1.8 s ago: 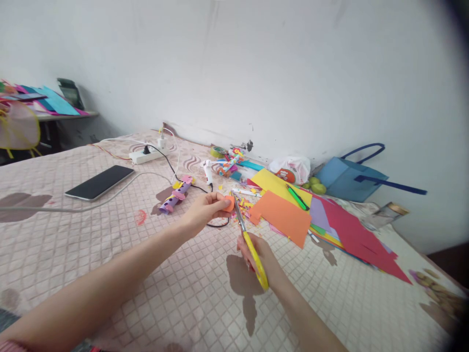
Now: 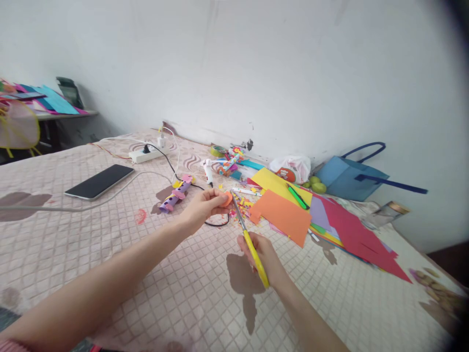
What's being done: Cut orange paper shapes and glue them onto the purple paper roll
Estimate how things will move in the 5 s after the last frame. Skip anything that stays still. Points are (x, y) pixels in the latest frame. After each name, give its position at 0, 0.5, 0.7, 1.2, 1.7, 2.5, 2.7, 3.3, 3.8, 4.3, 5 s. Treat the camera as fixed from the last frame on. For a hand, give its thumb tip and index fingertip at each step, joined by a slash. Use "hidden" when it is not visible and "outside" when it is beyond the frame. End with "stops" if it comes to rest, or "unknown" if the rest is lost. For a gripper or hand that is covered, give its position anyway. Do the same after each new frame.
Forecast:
yellow and red scissors: (248, 238) (247, 238) (254, 234) (263, 225) (258, 230) (246, 238) stops
small orange paper shape: (227, 199) (225, 198) (228, 204) (239, 235) (232, 210) (225, 197) (225, 197) (225, 197) (225, 196) stops
left hand: (230, 197)/(225, 200) (228, 195)/(224, 198) (232, 201)/(227, 204) (243, 235)/(238, 237) (238, 213)/(232, 217) (230, 197)/(228, 200) stops
right hand: (236, 239)/(246, 252) (236, 238)/(246, 252) (244, 229)/(243, 246) (245, 233)/(247, 229) (250, 227)/(241, 236) (236, 240)/(241, 250) (237, 240)/(241, 250) (236, 240)/(244, 252) stops

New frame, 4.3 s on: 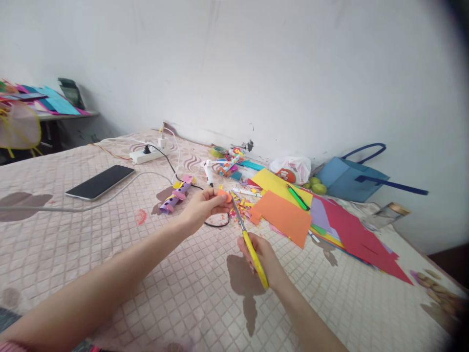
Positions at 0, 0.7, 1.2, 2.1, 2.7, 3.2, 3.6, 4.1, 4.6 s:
left hand: (229, 197)/(227, 199) (229, 197)/(227, 198) (227, 195)/(224, 197) (223, 191)/(221, 194) (223, 190)/(221, 194) (225, 192)/(221, 195) stops

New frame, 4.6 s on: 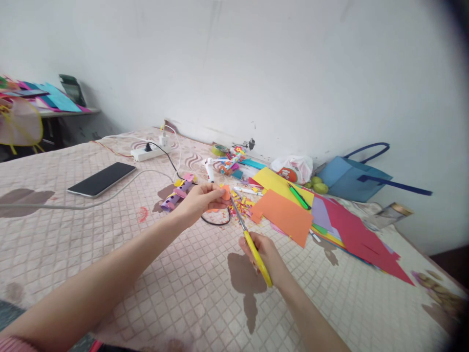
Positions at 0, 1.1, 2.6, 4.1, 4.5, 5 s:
small orange paper shape: (225, 194) (228, 195) (230, 198) (231, 201) stops
left hand: (227, 192)/(224, 195) (232, 195)/(228, 199) (233, 197)/(229, 200) stops

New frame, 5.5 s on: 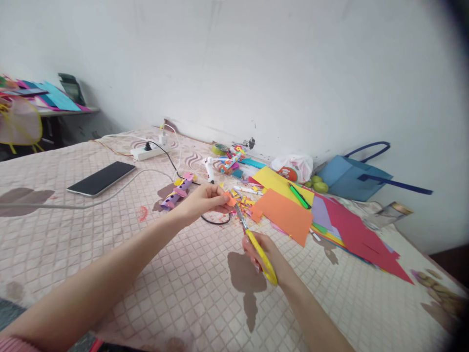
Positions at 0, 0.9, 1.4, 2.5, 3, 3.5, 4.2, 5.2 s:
yellow and red scissors: (253, 238) (253, 237) (255, 239) (255, 238) (253, 238) (253, 238) (253, 237) (265, 224)
left hand: (232, 198)/(229, 202) (231, 199)/(226, 202) (231, 200)/(226, 203) (230, 198)/(225, 201) (230, 197)/(224, 200) (230, 200)/(225, 201) (230, 197)/(223, 200) (237, 209)/(232, 211)
right hand: (240, 237)/(247, 251) (243, 238)/(247, 252) (242, 241)/(249, 252) (243, 240)/(253, 250) (244, 240)/(252, 251) (243, 239)/(253, 251) (244, 241)/(251, 252) (271, 223)/(274, 220)

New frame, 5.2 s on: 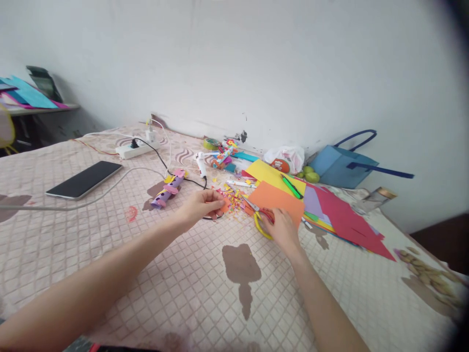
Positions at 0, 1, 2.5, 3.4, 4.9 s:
small orange paper shape: (221, 202) (236, 217) (196, 185) (219, 202) (222, 208)
small orange paper shape: (203, 204) (203, 204) (202, 203) (224, 203) (224, 205)
left hand: (229, 203)/(224, 205) (238, 219)/(234, 216) (199, 183)/(197, 186) (224, 205)/(221, 207) (227, 207)/(221, 210)
right hand: (264, 215)/(267, 212) (240, 222)/(243, 228) (209, 203)/(211, 203) (221, 207)/(223, 209) (229, 201)/(229, 209)

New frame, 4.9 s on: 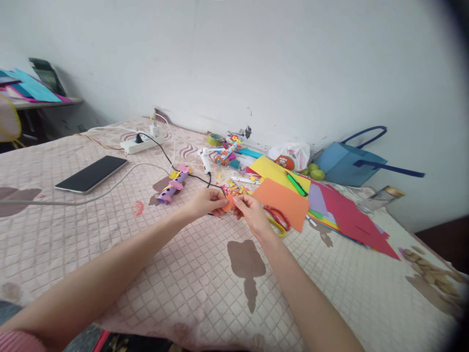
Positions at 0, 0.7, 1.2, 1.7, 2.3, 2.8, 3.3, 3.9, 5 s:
small orange paper shape: (227, 204) (227, 204) (229, 204) (230, 204) (230, 205) (221, 194) (225, 193) (228, 202) (193, 216)
small orange paper shape: (230, 201) (229, 201) (231, 203) (233, 200) (233, 201) (232, 198) (237, 196) (230, 199) (194, 213)
left hand: (233, 203)/(226, 206) (232, 202)/(226, 206) (233, 204)/(229, 208) (235, 207)/(230, 209) (235, 205)/(231, 209) (228, 190)/(226, 196) (226, 192)/(223, 195) (234, 201)/(228, 203) (194, 211)/(187, 218)
right hand: (235, 198)/(234, 205) (234, 199)/(235, 204) (234, 198)/(234, 203) (240, 193)/(236, 202) (236, 197)/(235, 203) (238, 197)/(239, 202) (243, 194)/(244, 198) (237, 196)/(237, 199) (219, 208)/(219, 214)

